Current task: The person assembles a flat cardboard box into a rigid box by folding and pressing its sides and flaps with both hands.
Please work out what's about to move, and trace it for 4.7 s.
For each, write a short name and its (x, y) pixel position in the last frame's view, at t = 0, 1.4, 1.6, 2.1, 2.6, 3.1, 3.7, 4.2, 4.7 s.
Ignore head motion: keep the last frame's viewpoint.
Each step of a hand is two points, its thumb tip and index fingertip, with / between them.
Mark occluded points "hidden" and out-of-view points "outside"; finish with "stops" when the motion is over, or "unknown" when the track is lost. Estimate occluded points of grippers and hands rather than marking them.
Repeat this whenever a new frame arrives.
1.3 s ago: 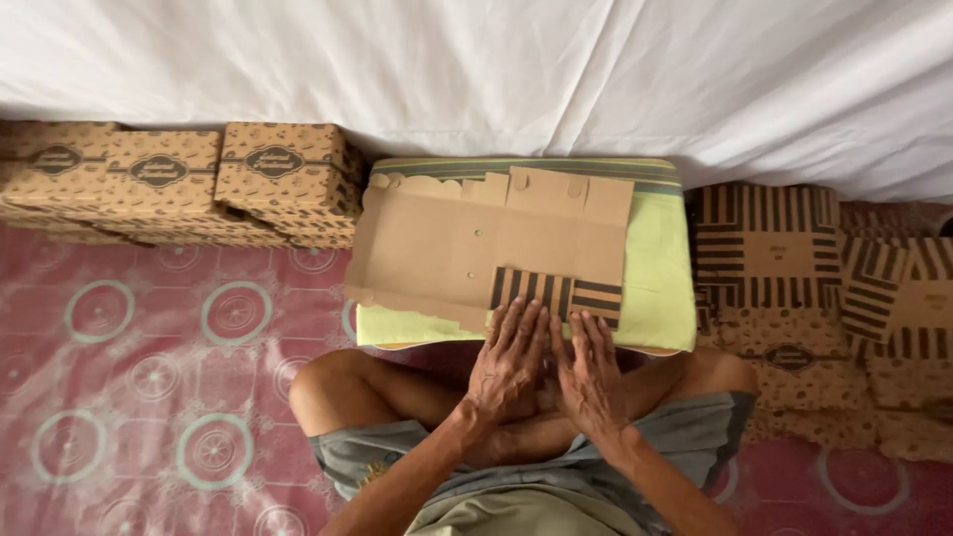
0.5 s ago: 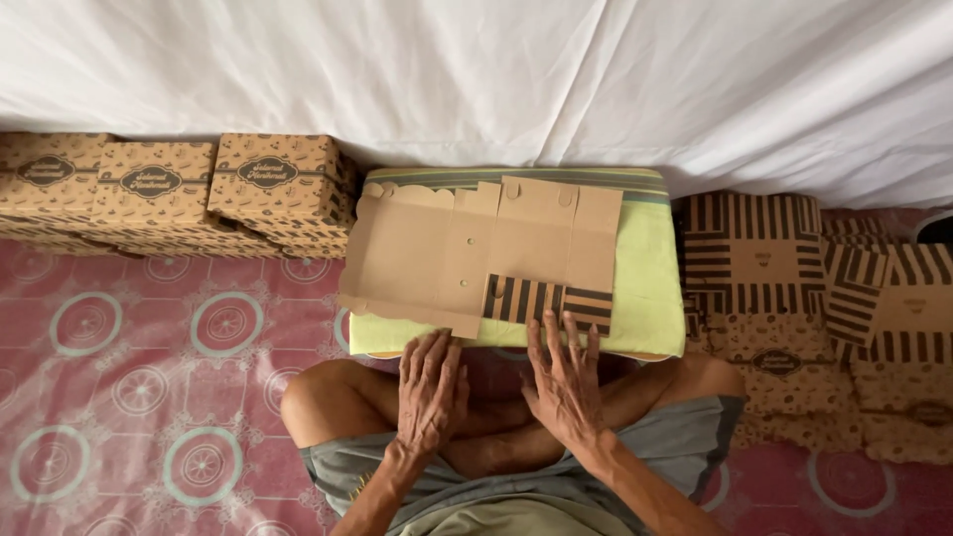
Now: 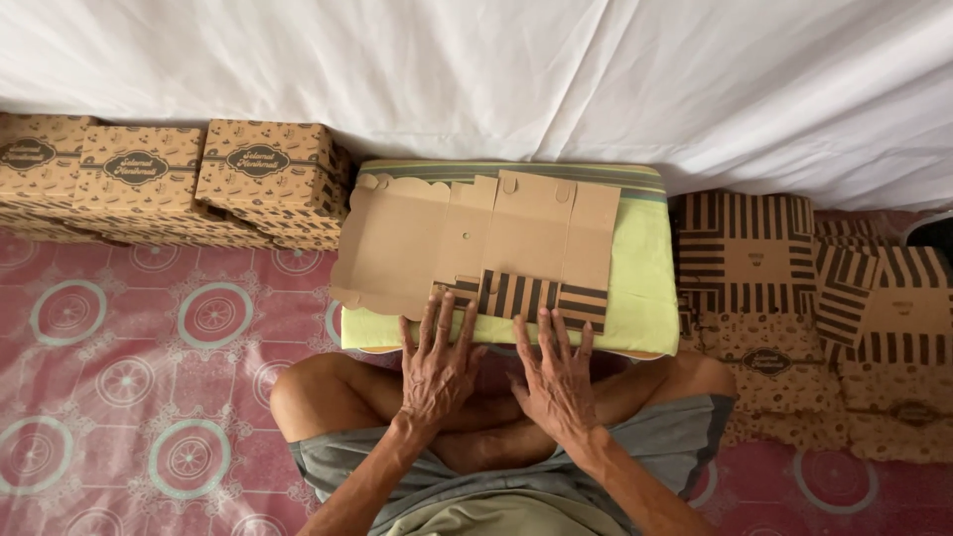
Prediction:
left hand: (481, 346)/(473, 303) (450, 336)/(429, 290) (456, 330)/(432, 287) (460, 333)/(437, 284) (447, 335)/(437, 286) (445, 334)/(433, 286) (442, 333)/(434, 289) (439, 334)/(434, 291) (472, 343)/(459, 301)
right hand: (513, 376)/(517, 317) (499, 373)/(494, 312) (497, 373)/(493, 315) (453, 373)/(459, 308) (455, 371)/(459, 307) (456, 363)/(460, 306) (460, 366)/(461, 307) (461, 364)/(461, 311) (465, 358)/(466, 307)

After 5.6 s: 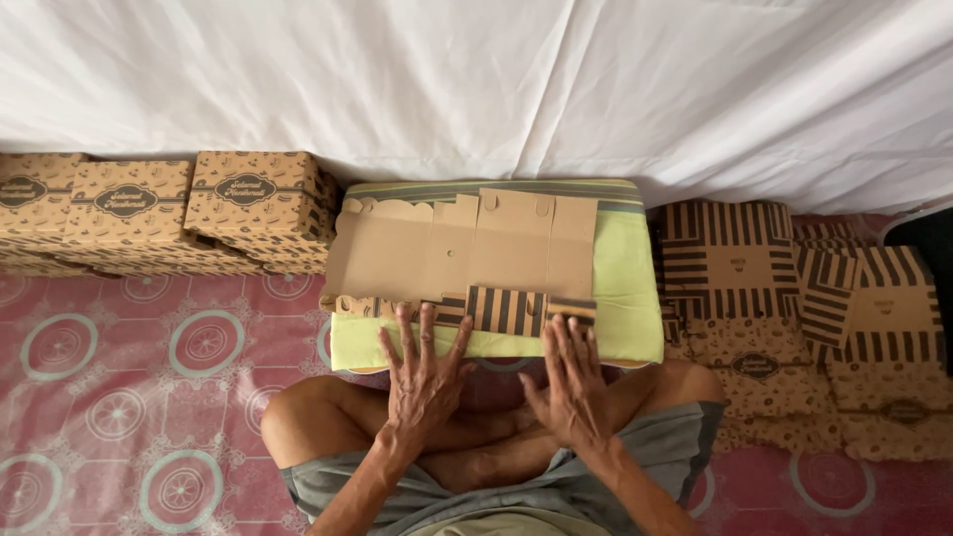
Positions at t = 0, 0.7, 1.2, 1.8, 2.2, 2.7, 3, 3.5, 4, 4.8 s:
left hand: (471, 364)/(468, 319) (507, 375)/(504, 323) (521, 386)/(507, 322) (486, 268)/(475, 222) (495, 231)/(507, 176) (521, 264)/(517, 252) (532, 289)/(543, 241) (535, 297)/(545, 234) (518, 289)/(526, 231) (456, 226)/(459, 196)
right hand: (520, 377)/(545, 329) (548, 363)/(544, 325) (549, 375)/(541, 329) (568, 271)/(587, 226) (560, 238)/(562, 178) (565, 281)/(553, 251) (561, 294)/(551, 254) (556, 294)/(547, 252) (565, 295)/(547, 247) (567, 290)/(538, 247)

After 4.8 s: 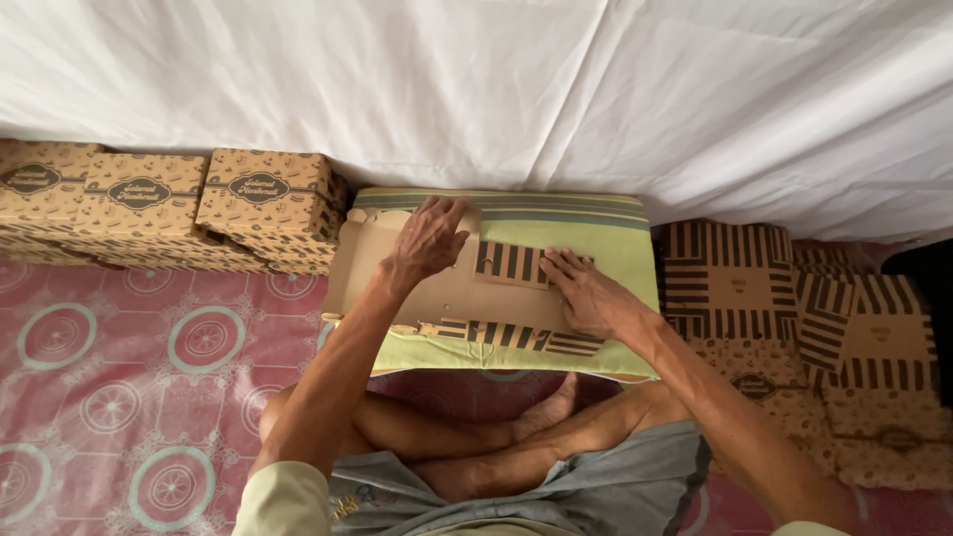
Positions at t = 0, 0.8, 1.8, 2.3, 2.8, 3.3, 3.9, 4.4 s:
left hand: (463, 236)/(467, 207) (456, 273)/(471, 241) (439, 273)/(447, 239) (459, 288)/(457, 241) (472, 284)/(468, 237) (465, 280)/(464, 238) (341, 249)/(337, 224) (353, 258)/(354, 236)
right hand: (569, 300)/(542, 257) (540, 297)/(528, 251) (520, 304)/(518, 259) (517, 305)/(516, 259) (501, 306)/(495, 261) (514, 301)/(516, 263) (525, 322)/(514, 258) (526, 325)/(514, 257)

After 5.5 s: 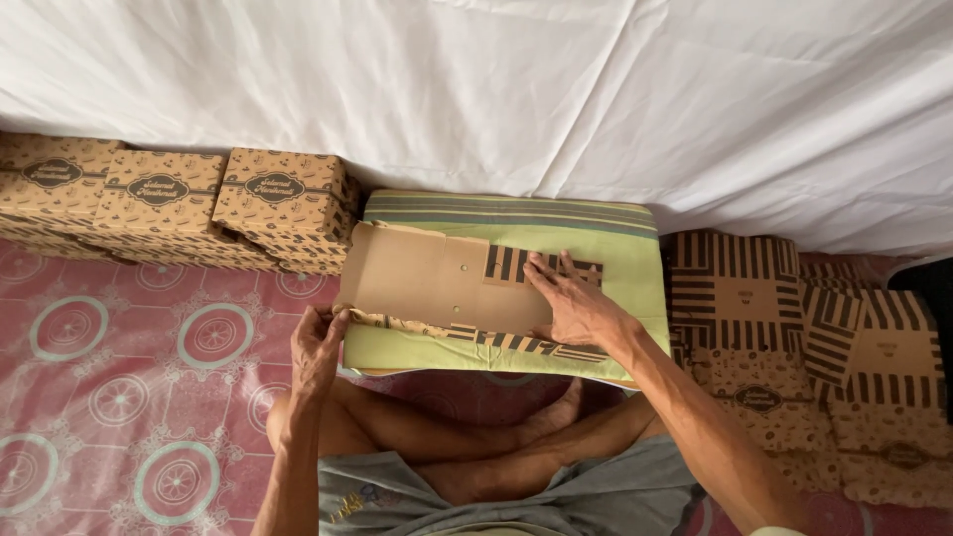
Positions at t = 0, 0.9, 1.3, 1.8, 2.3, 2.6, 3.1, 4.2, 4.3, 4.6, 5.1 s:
left hand: (350, 310)/(347, 313) (462, 380)/(463, 355) (543, 403)/(538, 361) (545, 398)/(538, 357) (533, 399)/(537, 355) (533, 394)/(540, 355) (519, 391)/(532, 353) (463, 348)/(447, 310) (471, 342)/(456, 303) (476, 347)/(477, 330) (477, 346)/(484, 336)
right hand: (536, 330)/(525, 262) (526, 323)/(526, 264) (578, 302)/(528, 262) (575, 347)/(567, 332) (562, 390)/(558, 355) (569, 391)/(567, 355) (567, 388)/(565, 354) (592, 358)/(605, 337) (595, 358)/(605, 352) (596, 356)/(602, 348) (564, 352)/(559, 342)

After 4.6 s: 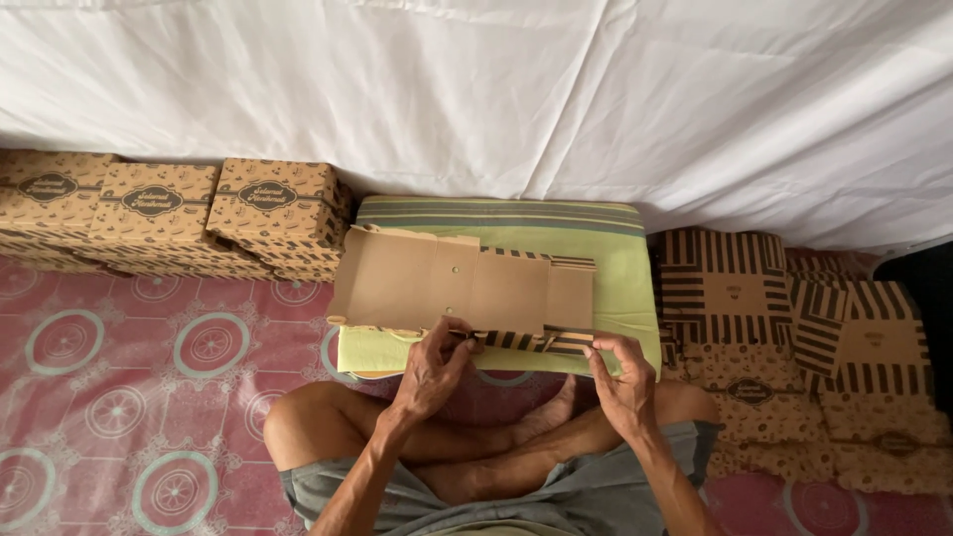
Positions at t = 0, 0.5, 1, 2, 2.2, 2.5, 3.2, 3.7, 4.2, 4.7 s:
brown cardboard box blank with striped flaps: (465, 292) (463, 291) (463, 286) (477, 271) (476, 270) (483, 270) (489, 270) (487, 271) (479, 269) (478, 272)
left hand: (469, 349)/(469, 333) (470, 348)/(476, 338) (470, 339)/(473, 329) (513, 360)/(514, 369) (513, 358)/(516, 365) (505, 369)/(513, 377) (524, 367)/(524, 378) stops
right hand: (588, 355)/(594, 347) (556, 352)/(551, 342) (533, 362)/(526, 359) (526, 359)/(528, 341) (526, 359)/(528, 340) (529, 357)/(533, 338) (539, 354)/(542, 336) (538, 357)/(543, 341) (526, 361)/(527, 356) (528, 363)/(528, 359)

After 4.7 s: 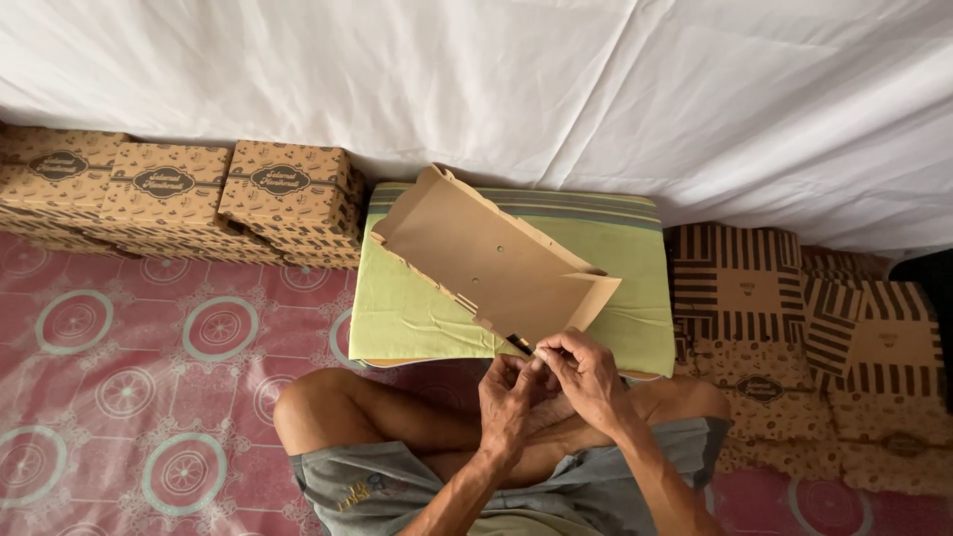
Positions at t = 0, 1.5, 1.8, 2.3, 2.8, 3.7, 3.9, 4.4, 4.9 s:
brown cardboard box blank with striped flaps: (491, 264) (494, 262) (493, 264) (488, 262) (471, 269) (471, 279) (473, 294) (487, 261) (487, 259)
left hand: (538, 365)/(531, 373) (496, 376)/(516, 372) (490, 382)/(507, 375) (478, 352)/(485, 340) (463, 322)/(451, 341) (387, 266)/(375, 263) (380, 279)/(381, 275) (480, 253)/(464, 235) (541, 295)/(537, 307)
right hand: (541, 356)/(540, 352) (542, 356)/(540, 349) (540, 356)/(541, 352) (534, 354)/(537, 357) (491, 373)/(495, 371) (566, 315)/(569, 316) (575, 345)/(567, 342) (566, 325)/(567, 320) (571, 331)/(575, 314)

